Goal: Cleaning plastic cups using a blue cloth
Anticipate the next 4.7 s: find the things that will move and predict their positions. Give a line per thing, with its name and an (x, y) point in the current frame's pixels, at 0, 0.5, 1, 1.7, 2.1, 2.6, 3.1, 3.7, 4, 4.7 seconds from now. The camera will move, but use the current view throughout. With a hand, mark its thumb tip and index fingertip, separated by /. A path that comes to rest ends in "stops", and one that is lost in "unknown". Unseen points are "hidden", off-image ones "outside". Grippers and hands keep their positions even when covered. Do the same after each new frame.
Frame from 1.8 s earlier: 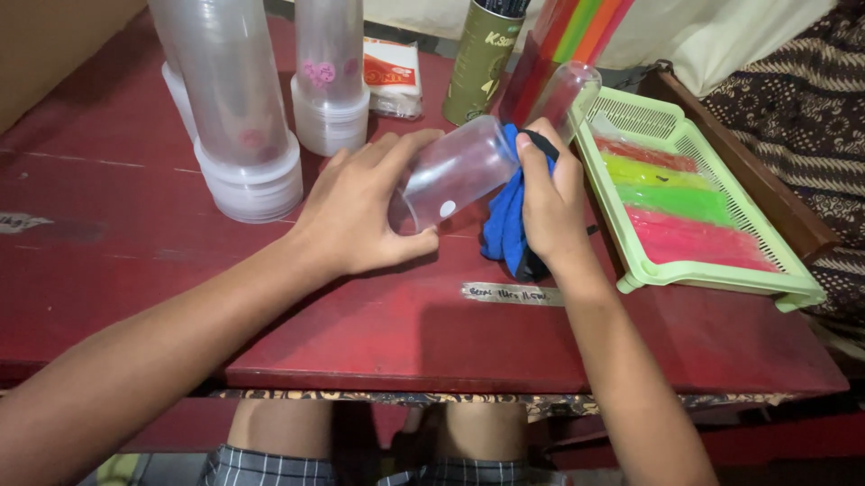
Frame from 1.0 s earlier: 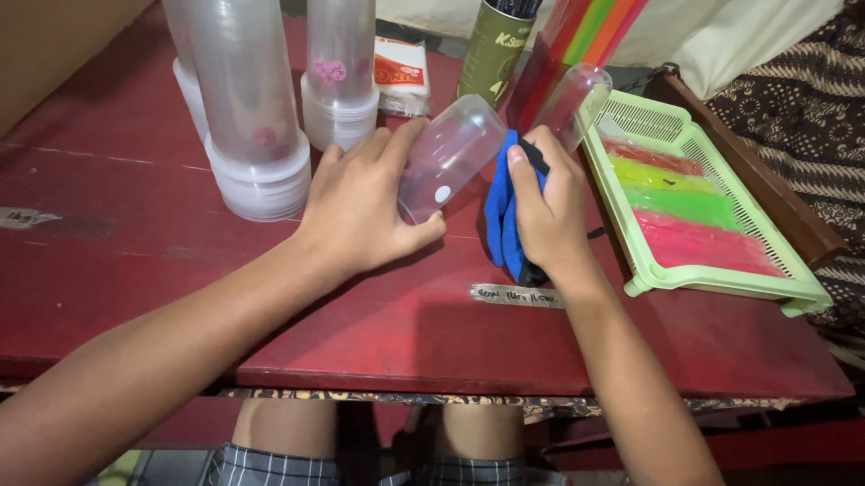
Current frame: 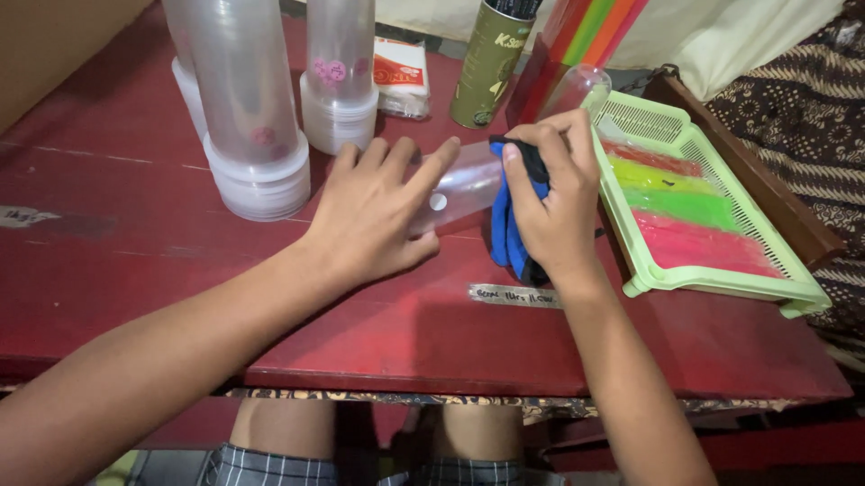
clear plastic cup: (459, 185) (470, 192) (454, 143) (450, 156) (428, 143) (434, 125) (438, 131) (449, 139) (454, 160) (448, 151)
blue cloth with black trim: (511, 213) (520, 224) (511, 225) (514, 210) (509, 210) (507, 204) (520, 185) (510, 202) stops
left hand: (429, 223)/(453, 140) (439, 238)/(463, 144) (444, 207)/(427, 101) (443, 214)/(425, 134) (448, 191)/(414, 102) (424, 148)/(382, 71) (428, 187)/(396, 114) (426, 202)/(438, 102) (422, 228)/(461, 148) (423, 216)/(454, 132)
right hand: (513, 142)/(509, 139) (535, 139)/(521, 151) (508, 150)/(499, 164) (525, 134)/(541, 123) (526, 132)/(532, 128) (515, 145)/(541, 122) (550, 134)/(561, 107) (521, 139)/(532, 122) (525, 137)/(536, 115) (512, 146)/(526, 121)

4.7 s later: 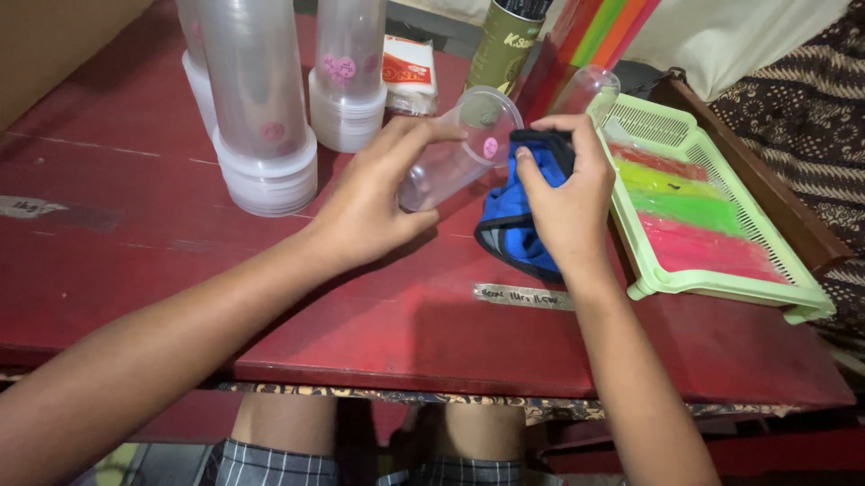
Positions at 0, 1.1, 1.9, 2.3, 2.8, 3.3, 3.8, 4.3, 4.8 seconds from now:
clear plastic cup: (459, 151) (463, 150) (467, 168) (454, 157) (460, 167) (462, 160) (453, 151) (461, 169) (465, 137)
left hand: (433, 216)/(467, 132) (459, 198)/(447, 122) (463, 237)/(475, 139) (445, 170)/(440, 132) (448, 208)/(457, 143) (466, 206)/(452, 107) (449, 190)/(450, 126) (440, 226)/(476, 133) (447, 165)/(426, 92)
right hand: (523, 147)/(538, 122) (537, 151)/(549, 123) (543, 144)/(552, 124) (528, 145)/(547, 121) (526, 146)/(552, 124) (539, 143)/(555, 126) (531, 147)/(548, 129) (534, 145)/(556, 124) (541, 141)/(565, 127)

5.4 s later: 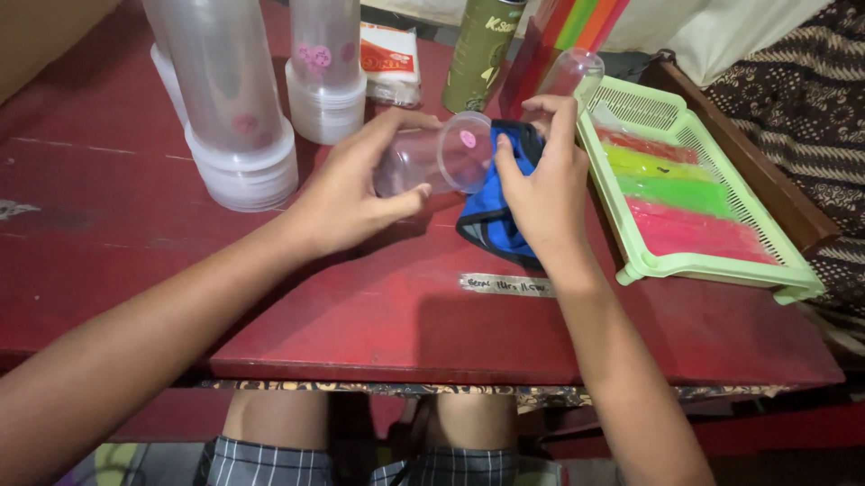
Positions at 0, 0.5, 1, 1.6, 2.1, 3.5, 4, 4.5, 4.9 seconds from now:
clear plastic cup: (435, 158) (436, 130) (442, 152) (428, 126) (439, 147) (437, 132) (437, 138) (424, 142) (427, 151)
blue cloth with black trim: (493, 198) (497, 191) (494, 195) (494, 190) (496, 194) (500, 195) (500, 194) (537, 180) (494, 220)
left hand: (426, 193)/(441, 125) (432, 168)/(418, 91) (434, 190)/(450, 133) (427, 154)/(397, 76) (437, 187)/(436, 123) (427, 176)/(409, 73) (405, 185)/(427, 101) (387, 184)/(406, 109) (390, 195)/(412, 112)
right hand: (508, 134)/(531, 101) (514, 126)/(531, 107) (514, 132)/(537, 103) (507, 131)/(528, 113) (512, 131)/(532, 108) (514, 127)/(536, 112) (521, 122)/(534, 112) (574, 138)/(607, 111) (464, 182)/(466, 151)

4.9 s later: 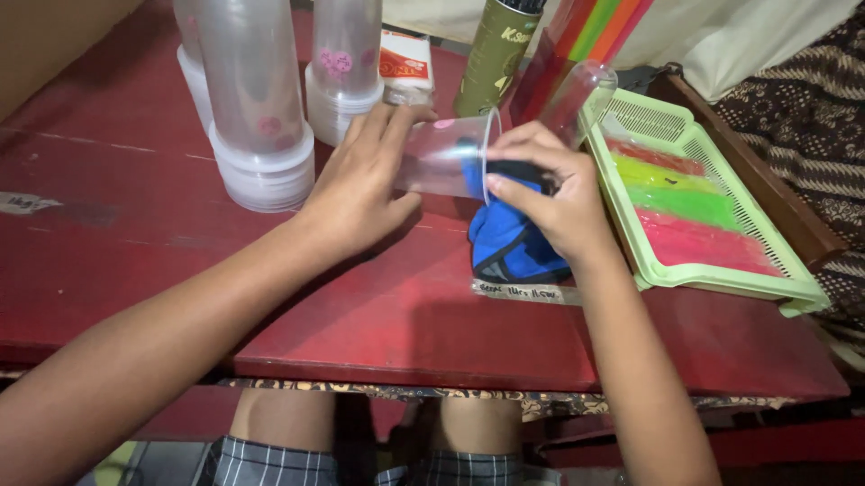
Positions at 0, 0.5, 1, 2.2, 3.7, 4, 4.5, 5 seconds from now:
clear plastic cup: (446, 157) (442, 145) (441, 163) (453, 158) (466, 179) (478, 188) (447, 192) (462, 186)
blue cloth with black trim: (511, 227) (503, 202) (498, 186) (483, 166) (450, 177) (464, 188) (423, 187) (447, 185)
left hand: (407, 199)/(433, 118) (412, 193)/(427, 108) (404, 199)/(429, 127) (424, 196)/(446, 110) (427, 152)/(440, 113) (447, 188)/(460, 125) (415, 130)/(404, 167) (439, 159)/(451, 125)
right hand: (483, 188)/(485, 158) (496, 155)/(533, 118) (501, 177)/(495, 145) (536, 138)/(545, 123) (475, 194)/(466, 182) (480, 199)/(469, 172) (438, 218)/(424, 195) (473, 206)/(435, 170)

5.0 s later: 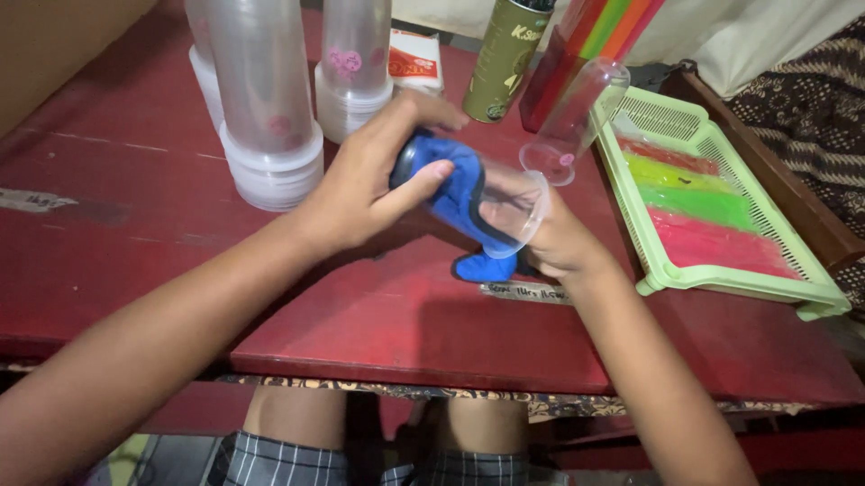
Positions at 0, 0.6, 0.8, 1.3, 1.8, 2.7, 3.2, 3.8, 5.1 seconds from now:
clear plastic cup: (469, 189) (469, 179) (473, 178) (484, 178) (464, 177) (495, 170) (429, 127) (450, 121) (516, 114)
blue cloth with black trim: (454, 188) (446, 171) (450, 171) (466, 172) (438, 175) (495, 178) (561, 160) (514, 205) (633, 152)
left hand: (446, 162)/(458, 127) (413, 124)/(433, 139) (414, 130)/(435, 128) (437, 175)/(458, 111) (426, 135)/(434, 121) (469, 180)/(478, 118) (427, 134)/(373, 49) (446, 132)/(448, 84) (507, 129)/(524, 49)
right hand: (480, 209)/(442, 172) (455, 208)/(455, 169) (453, 208)/(453, 163) (466, 201)/(471, 150) (459, 203)/(460, 168) (523, 176)/(516, 152) (610, 156)/(584, 102) (513, 221)/(510, 184) (662, 115)/(703, 78)

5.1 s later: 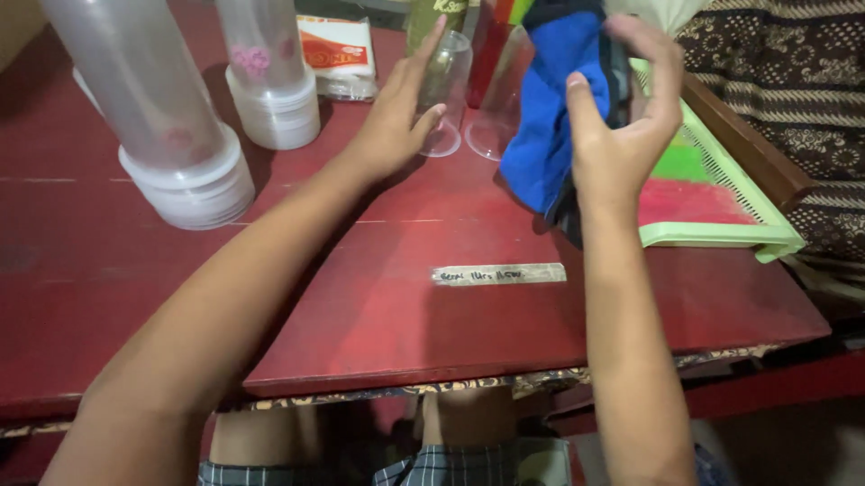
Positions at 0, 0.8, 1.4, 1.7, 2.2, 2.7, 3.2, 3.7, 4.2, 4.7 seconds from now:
blue cloth with black trim: (557, 119) (528, 148) (489, 179) (491, 185) (480, 194) (476, 199) (472, 200) (464, 207) (447, 221) (446, 224)
stack of clear plastic cups: (84, 81) (84, 81) (84, 81) (84, 81) outside outside outside outside outside outside
left hand: (440, 111)/(438, 23) (426, 82)/outside (259, 1)/outside outside (112, 53)/(86, 0) (113, 48)/outside (147, 88)/(115, 21) (145, 61)/(118, 29) (170, 97)/(125, 48) (104, 38)/outside
right hand: (580, 76)/(611, 30) (563, 115)/(581, 75) (488, 117)/(497, 102) (489, 126)/(500, 107) (466, 146)/(479, 126) (457, 156)/(466, 135) (455, 161)/(461, 138) (435, 170)/(442, 152) (420, 219)/(409, 208) (414, 213)/(409, 206)

